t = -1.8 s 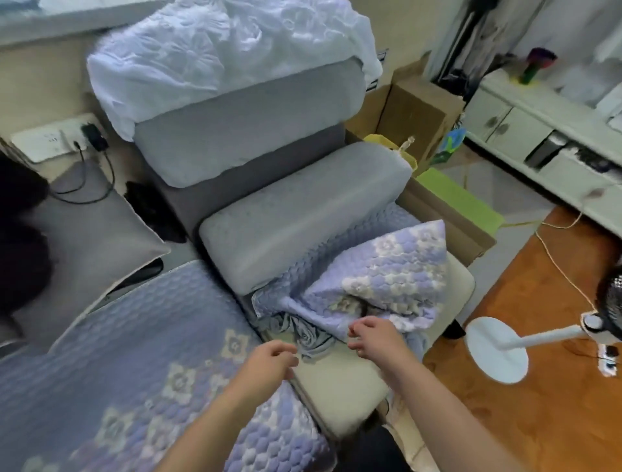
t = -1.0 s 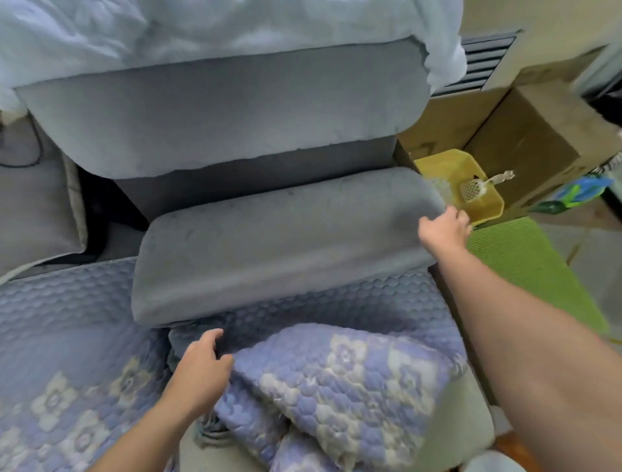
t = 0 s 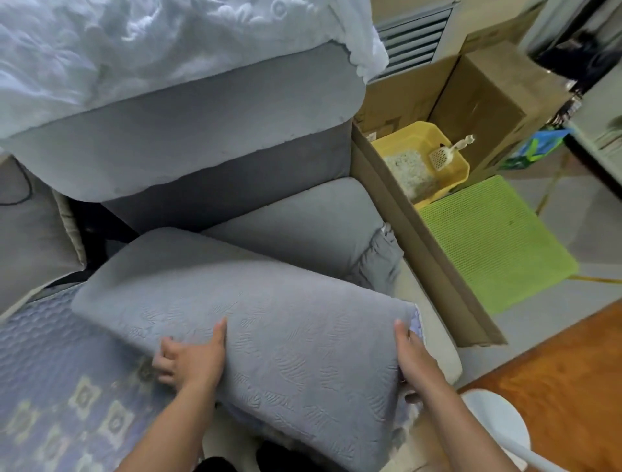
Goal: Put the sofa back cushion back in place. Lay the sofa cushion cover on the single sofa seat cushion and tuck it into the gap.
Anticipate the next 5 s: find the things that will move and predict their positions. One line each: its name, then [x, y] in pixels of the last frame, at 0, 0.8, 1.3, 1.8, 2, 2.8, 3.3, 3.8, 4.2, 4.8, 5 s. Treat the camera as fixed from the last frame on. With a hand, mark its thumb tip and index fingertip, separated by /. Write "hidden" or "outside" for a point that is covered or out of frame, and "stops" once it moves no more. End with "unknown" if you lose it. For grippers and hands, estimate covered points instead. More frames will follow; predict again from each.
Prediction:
long gray back cushion: [267, 326] [197, 355] outside [131, 391] stops
purple quilted floral sofa throw: [406, 404] [406, 404] [406, 404] [406, 404] [319, 367] outside [109, 359] stops
gray fitted seat cushion cover: [316, 229] [316, 229] [316, 229] [316, 229] [316, 229] [316, 229] [316, 229] [316, 229] [296, 289] [282, 306] [283, 313]
left hand: [222, 321]/[170, 342] outside outside outside/[65, 449] [232, 444]/[215, 438] outside outside [259, 430]/[263, 420] [280, 354]/[266, 338] [247, 370]/[246, 366] [249, 388]/[246, 380]
right hand: [399, 313]/[406, 325] [326, 393]/[349, 387] outside [297, 410]/[313, 385] [358, 412]/[384, 409] outside [221, 431]/[223, 445] [385, 381]/[374, 386] [342, 306]/[335, 294] [382, 321]/[379, 308] [369, 356]/[366, 344]

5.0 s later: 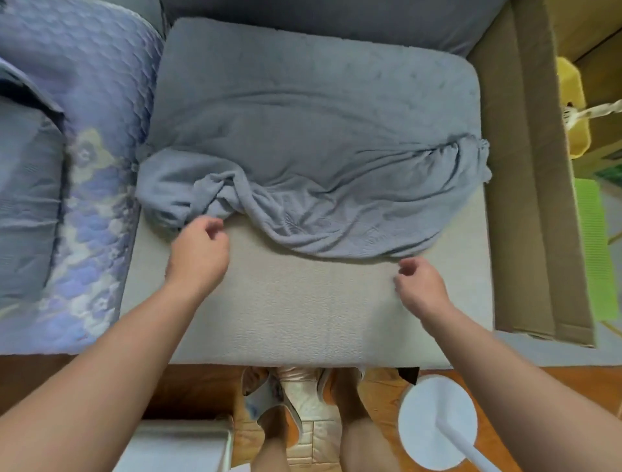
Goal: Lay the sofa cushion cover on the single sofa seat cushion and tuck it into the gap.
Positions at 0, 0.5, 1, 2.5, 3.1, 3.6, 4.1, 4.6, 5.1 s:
gray fitted seat cushion cover: [316, 161] [317, 139] [335, 147] [333, 271] [357, 295] [349, 285] [346, 273] [349, 297] [348, 310]
left hand: [224, 234]/[223, 226] [271, 187]/[287, 198] [257, 201]/[278, 182] [319, 368]/[321, 383] [329, 355]/[334, 363] [293, 380]/[263, 371] [355, 356]/[350, 350] [330, 374]/[327, 373] [323, 363]/[309, 354]
right hand: [397, 278]/[397, 264] [443, 182]/[429, 165] [469, 160]/[440, 158] [509, 338]/[479, 318] [504, 343]/[484, 330] [436, 345]/[429, 341] [419, 351]/[416, 348] [457, 339]/[459, 326] [462, 360]/[465, 368]

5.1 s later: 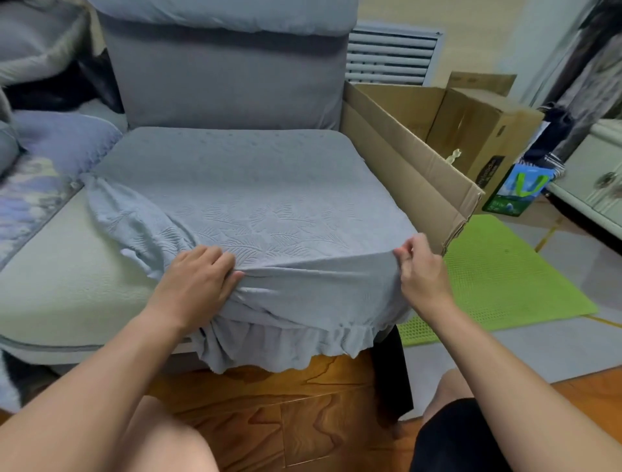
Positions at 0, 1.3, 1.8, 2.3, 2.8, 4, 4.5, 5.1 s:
gray fitted seat cushion cover: [262, 224] [278, 222] [257, 221] [264, 212] [264, 211] [210, 211] [234, 205] [233, 223]
left hand: [240, 272]/[225, 275] [171, 230]/[163, 240] [34, 243]/[66, 228] [113, 234]/[102, 250] [72, 249]/[98, 239] [4, 340]/[21, 342] unknown
right hand: [394, 254]/[400, 260] [249, 283]/[261, 257] [191, 242]/[197, 247] [199, 246]/[195, 250] [206, 249]/[197, 250] [206, 243]/[217, 243] [215, 246]/[224, 234] [210, 267]/[209, 254]

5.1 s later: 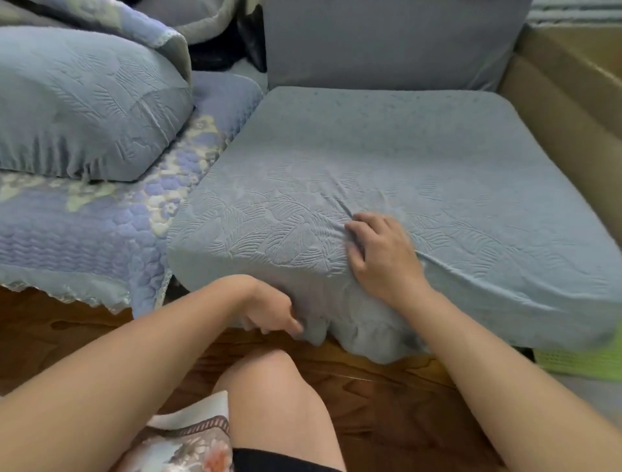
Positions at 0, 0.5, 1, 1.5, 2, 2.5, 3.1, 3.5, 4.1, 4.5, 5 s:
gray fitted seat cushion cover: [384, 200] [374, 198] [408, 206] [402, 204] [400, 200] [406, 204] [403, 200] [404, 196] [414, 208] [402, 199] [376, 176]
left hand: [302, 331]/[276, 334] [400, 272]/[394, 242] [399, 280]/[395, 244] [398, 281]/[396, 245] [400, 282]/[396, 246] [399, 281]/[396, 246] [399, 286]/[397, 247] [401, 287]/[395, 250] [270, 245]/[259, 249] [325, 190]/[309, 178] [340, 153]/[327, 137]
right hand: [352, 242]/[351, 228] [560, 332]/[550, 325] [613, 387]/[604, 381] [542, 338]/[537, 342] [553, 428]/[567, 431] [546, 381]/[538, 379] [593, 388]/[600, 392] outside [421, 244]/[434, 246] [438, 203]/[444, 180] [410, 149]/[424, 137]

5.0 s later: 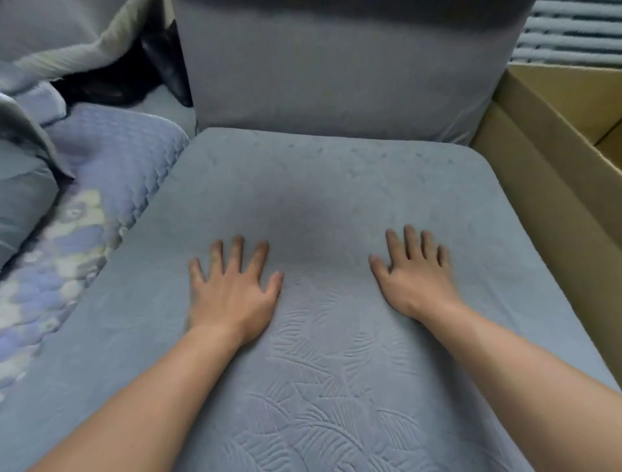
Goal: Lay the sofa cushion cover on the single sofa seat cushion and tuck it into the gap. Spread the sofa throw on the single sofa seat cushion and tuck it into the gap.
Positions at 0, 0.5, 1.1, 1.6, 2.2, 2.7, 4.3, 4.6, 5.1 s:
purple quilted floral sofa throw: [24, 107] [24, 107] [24, 107] [24, 107] [24, 107] outside hidden hidden hidden
gray fitted seat cushion cover: [330, 292] [326, 215] [318, 193] [397, 308] stops
left hand: [278, 270]/[262, 236] [280, 175]/[268, 156] [277, 130]/[265, 136] [279, 232]/[269, 208] unknown
right hand: [374, 256]/[391, 230] [341, 155]/[351, 143] [342, 139]/[347, 135] [339, 231]/[340, 222] outside outside unknown

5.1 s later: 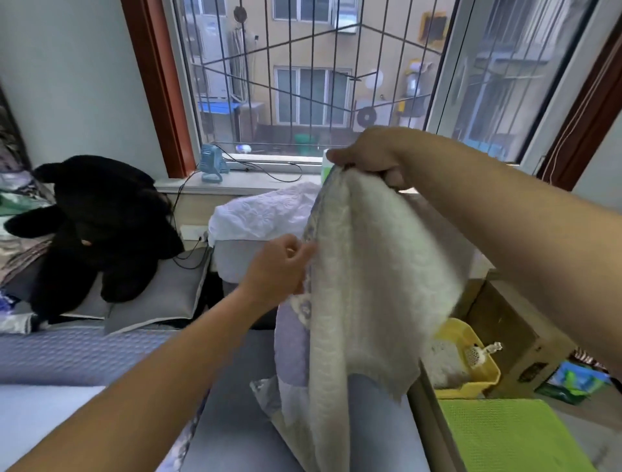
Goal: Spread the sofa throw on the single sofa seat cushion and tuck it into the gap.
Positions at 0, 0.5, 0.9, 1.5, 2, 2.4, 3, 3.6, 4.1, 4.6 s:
purple quilted floral sofa throw: [364, 292] [286, 265] [253, 274] [280, 378] outside outside [315, 439] outside outside [303, 462]
left hand: [312, 242]/[303, 261] [171, 228]/[181, 243] [74, 100]/[89, 127] [198, 389]/[193, 369] outside outside [216, 324]/[214, 319] [254, 438]/[251, 419] [231, 376]/[227, 368] [270, 339]/[260, 330]
right hand: [324, 154]/[346, 171] [267, 34]/[337, 67] [343, 77]/[363, 64] [332, 276]/[330, 278] outside outside [383, 324]/[382, 318] [341, 430]/[350, 412] [334, 367]/[336, 357] [335, 339]/[342, 331]

